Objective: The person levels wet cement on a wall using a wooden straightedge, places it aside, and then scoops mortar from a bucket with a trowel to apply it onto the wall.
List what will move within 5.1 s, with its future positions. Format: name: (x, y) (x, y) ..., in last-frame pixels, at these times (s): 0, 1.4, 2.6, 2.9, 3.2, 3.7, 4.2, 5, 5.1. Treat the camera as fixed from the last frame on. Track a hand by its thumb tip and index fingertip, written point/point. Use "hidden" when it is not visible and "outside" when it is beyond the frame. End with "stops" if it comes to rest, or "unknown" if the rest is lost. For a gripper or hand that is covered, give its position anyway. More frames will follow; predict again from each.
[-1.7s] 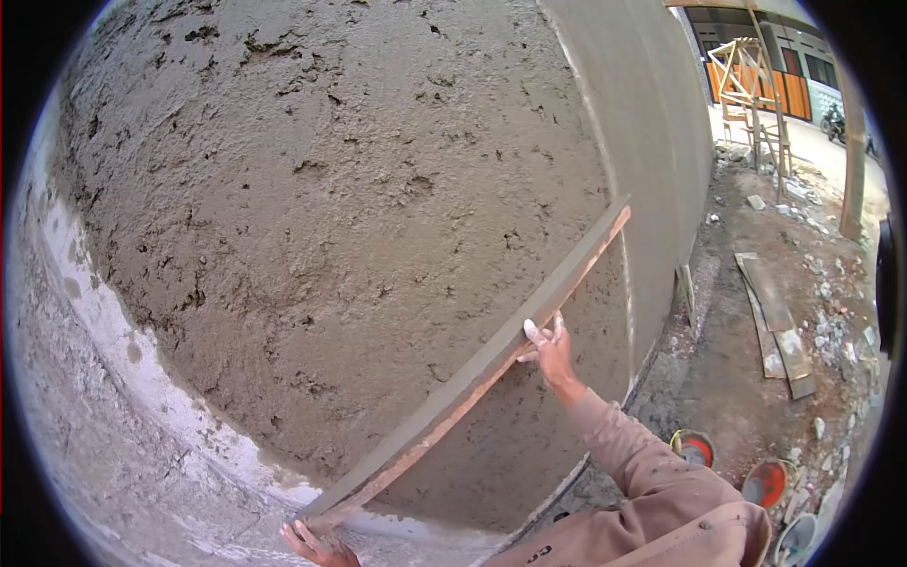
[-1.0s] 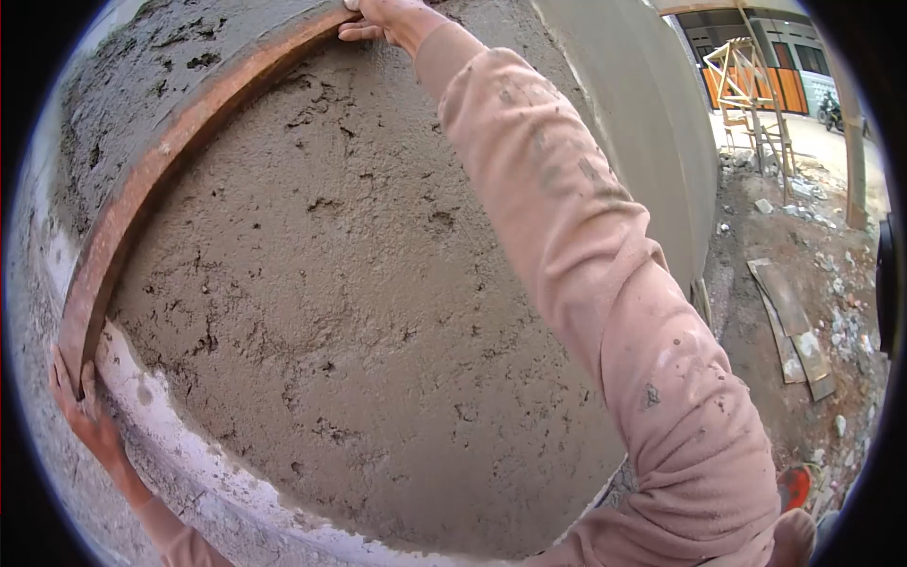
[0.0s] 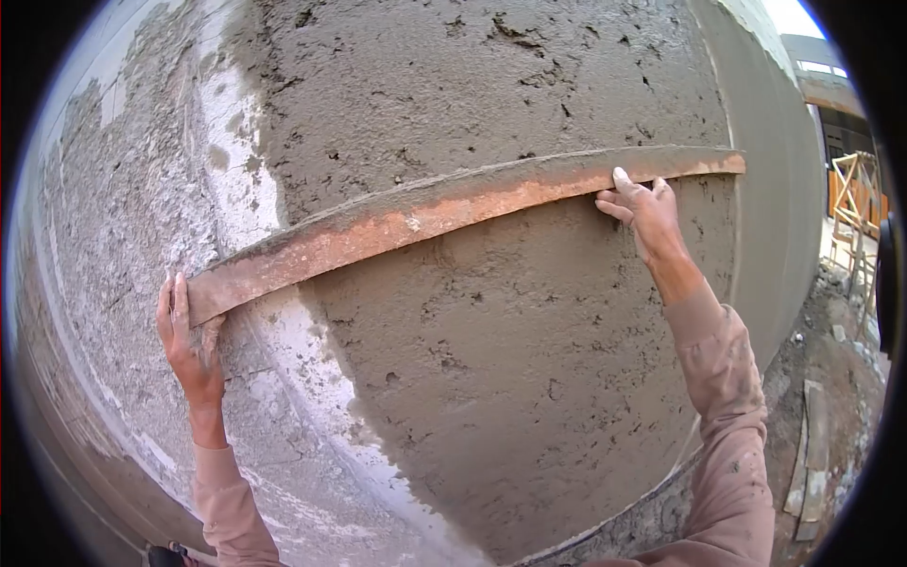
long wooden straightedge: (461, 203) (419, 87) (428, 59) (479, 214) (522, 357) (561, 455) (601, 547) (817, 375) (818, 364)
left hand: (213, 313)/(180, 276) (185, 222)/(155, 188) (242, 155)/(209, 116) (268, 311)/(228, 279) (321, 435)/(287, 434) (373, 509)/(365, 509) outside/(487, 532) (848, 298)/(837, 294) (844, 291)/(834, 292)
right hand: (623, 169)/(620, 179) (590, 60)/(588, 68) (628, 41)/(627, 46) (649, 178)/(645, 179) (644, 317)/(657, 310) (625, 423)/(631, 427) (666, 525)/(649, 531) unknown

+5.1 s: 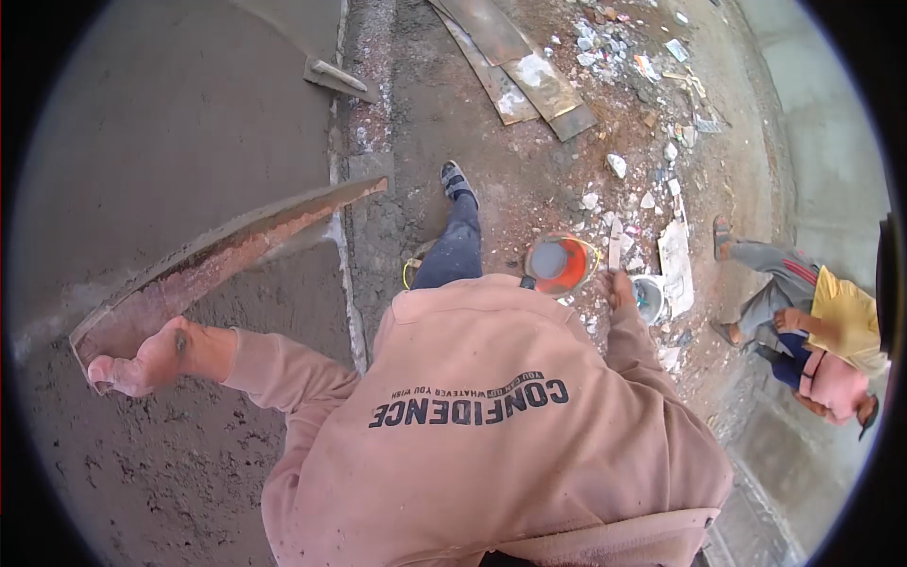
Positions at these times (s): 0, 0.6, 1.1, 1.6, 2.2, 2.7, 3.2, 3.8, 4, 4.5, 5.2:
long wooden straightedge: (238, 244) (245, 3) outside outside outside stops
rectangular plastering float: (337, 77) (337, 77) (337, 77) (337, 77) (337, 77) (337, 77) (337, 77) (337, 77) (337, 77) (343, 93) (356, 129)
left hand: (90, 373)/(92, 333) outside/(142, 8) unknown
right hand: (610, 268)/(603, 267) (554, 90)/(553, 89) (583, 82)/(582, 89) (536, 9)/(535, 9) outside outside outside (349, 28)/(349, 32) (325, 63)/(325, 68) (338, 63)/(339, 65) (345, 109)/(336, 113)

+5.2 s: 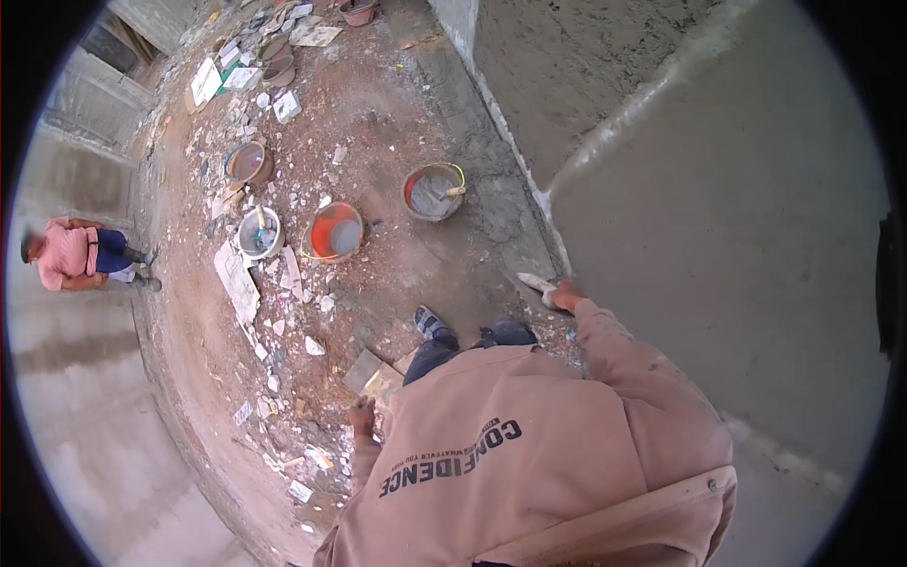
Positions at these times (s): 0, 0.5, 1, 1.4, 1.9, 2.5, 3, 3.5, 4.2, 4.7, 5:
rectangular plastering float: (540, 288) (524, 267) (490, 225) (461, 208) (438, 148) (440, 118) (462, 150) (519, 217) hidden hidden hidden
wooden-handled trowel: (449, 191) (449, 191) (449, 191) (449, 191) (449, 191) (449, 191) (449, 191) (449, 191) (449, 191) (435, 194) (427, 195)
left hand: (373, 399)/(368, 397) (320, 277)/(315, 275) (306, 220)/(306, 217) (299, 136)/(301, 136) (291, 83)/(295, 83) (320, 60)/(324, 62) (368, 23)/(373, 24) (406, 12)/(409, 13) (436, 43)/(438, 46) (425, 91)/(426, 94) (428, 133)/(431, 136)
right hand: (549, 295)/(558, 292) (527, 261)/(532, 266) (496, 233)/(500, 238) (467, 213)/(469, 221) (449, 135)/(452, 145) (435, 122)/(435, 133) (442, 148)/(447, 157) (526, 220)/(526, 221) (430, 167)/(429, 167) (456, 183)/(466, 187) (423, 183)/(423, 187)

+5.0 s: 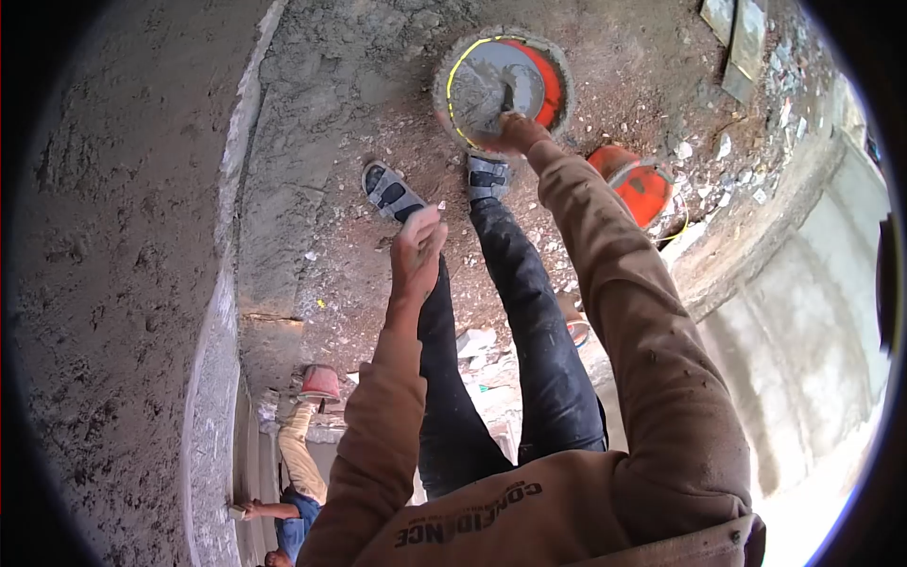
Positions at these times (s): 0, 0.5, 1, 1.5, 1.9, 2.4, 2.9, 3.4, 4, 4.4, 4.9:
orange mortar bucket with yellow handle: (502, 91) (501, 92) (455, 118) (355, 242) (349, 243) (345, 255) (343, 253) (347, 259) stops
wooden-handled trowel: (507, 102) (510, 112) (477, 128) (447, 271) (348, 233) (386, 234) (363, 240) (378, 252) (373, 223) (357, 271) (371, 262)
left hand: (444, 227)/(433, 209) (471, 127)/(438, 111) (421, 161)/(399, 149) (343, 274)/(327, 268) (333, 270)/(318, 263) (338, 279)/(310, 272) (320, 272)/(294, 261) (329, 279)/(305, 267) (327, 279)/(304, 267) (330, 280)/(307, 270) (328, 274)/(306, 263)
right hand: (501, 128)/(504, 123) (508, 138)/(510, 127) (494, 163)/(493, 149) (460, 299)/(457, 279) (356, 249)/(361, 242) (387, 253)/(382, 238) (363, 255)/(369, 243) (376, 273)/(381, 256) (375, 253)/(384, 237) (352, 274)/(358, 283) (369, 281)/(370, 263)

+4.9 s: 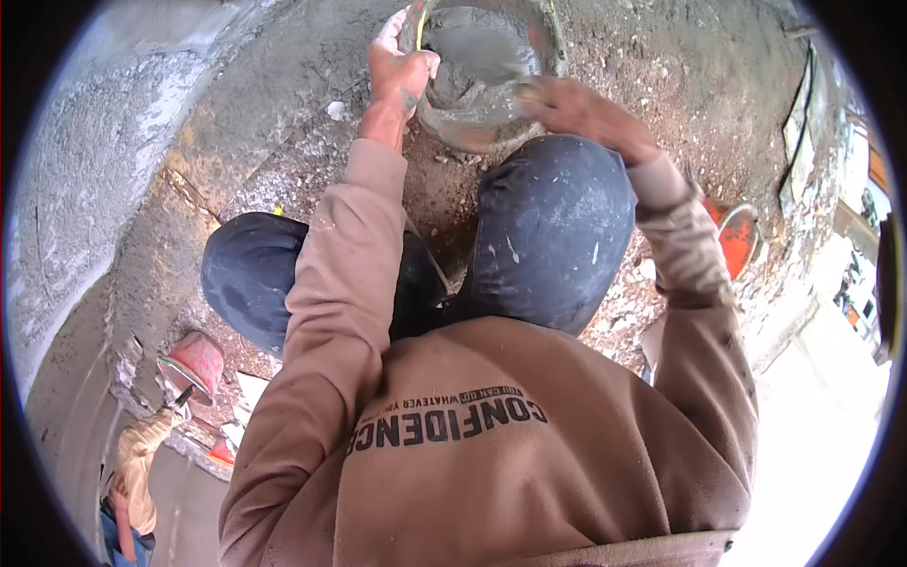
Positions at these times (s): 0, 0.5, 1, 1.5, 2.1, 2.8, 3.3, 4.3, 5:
orange mortar bucket with yellow handle: (482, 68) (488, 70) (499, 60) (500, 54) (488, 55) (496, 56) (481, 54) (498, 63) (499, 55)
wooden-handled trowel: (513, 96) (552, 88) (532, 123) (729, 65) hidden (571, 111) (754, 32) (729, 83) (591, 63)
left hand: (435, 56)/(425, 12) (445, 60)/(436, 12) (442, 63)/(428, 13) (436, 62)/(422, 11) (423, 69)/(411, 18) (435, 74)/(419, 22) (418, 72)/(402, 23) (434, 82)/(418, 32) (442, 82)/(422, 32)
right hand: (524, 94)/(521, 89) (533, 123)/(533, 118) (536, 121)/(524, 130) (714, 106)/(704, 77) outside (591, 142)/(576, 128) outside (712, 118)/(705, 91) (593, 84)/(584, 67)

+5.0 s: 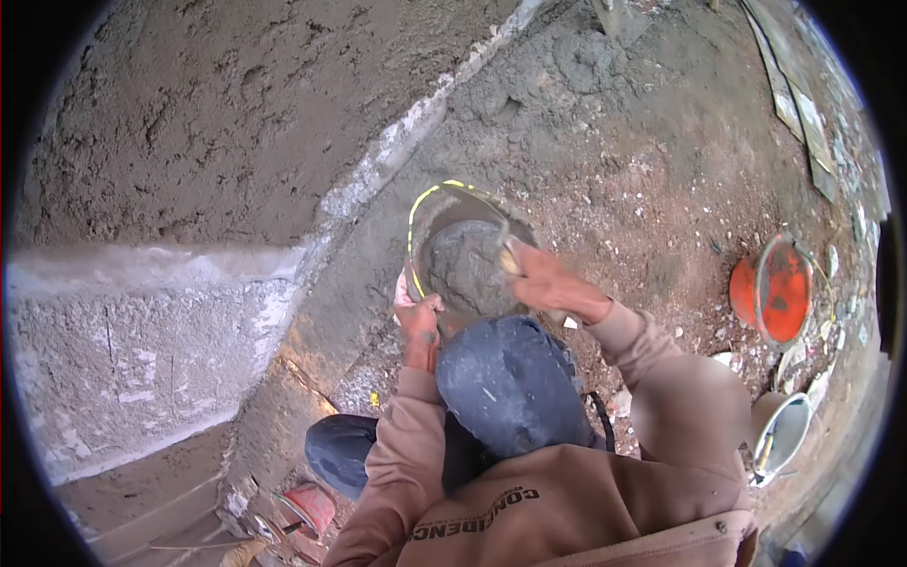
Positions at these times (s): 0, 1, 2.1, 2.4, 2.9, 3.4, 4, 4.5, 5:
orange mortar bucket with yellow handle: (472, 259) (481, 258) (479, 257) (476, 255) (502, 257) (473, 256) (473, 253) (485, 254) (483, 251)
wooden-handled trowel: (506, 249) outside (670, 99) (570, 4) (521, 294) (660, 127) (528, 187) (536, 287) hidden
left hand: (437, 297)/(414, 263) (440, 298)/(417, 261) (439, 295)/(416, 259) (434, 295)/(412, 259) (474, 291)/(454, 253) (428, 288)/(410, 258) (432, 290)/(411, 257) (446, 292)/(423, 256) (445, 292)/(419, 256)
right hand: (509, 268)/(506, 253) outside (635, 126)/(640, 114) (559, 34)/(564, 31) (526, 302)/(522, 305) (638, 158)/(639, 146) (537, 198)/(533, 193) (555, 296)/(542, 293) outside

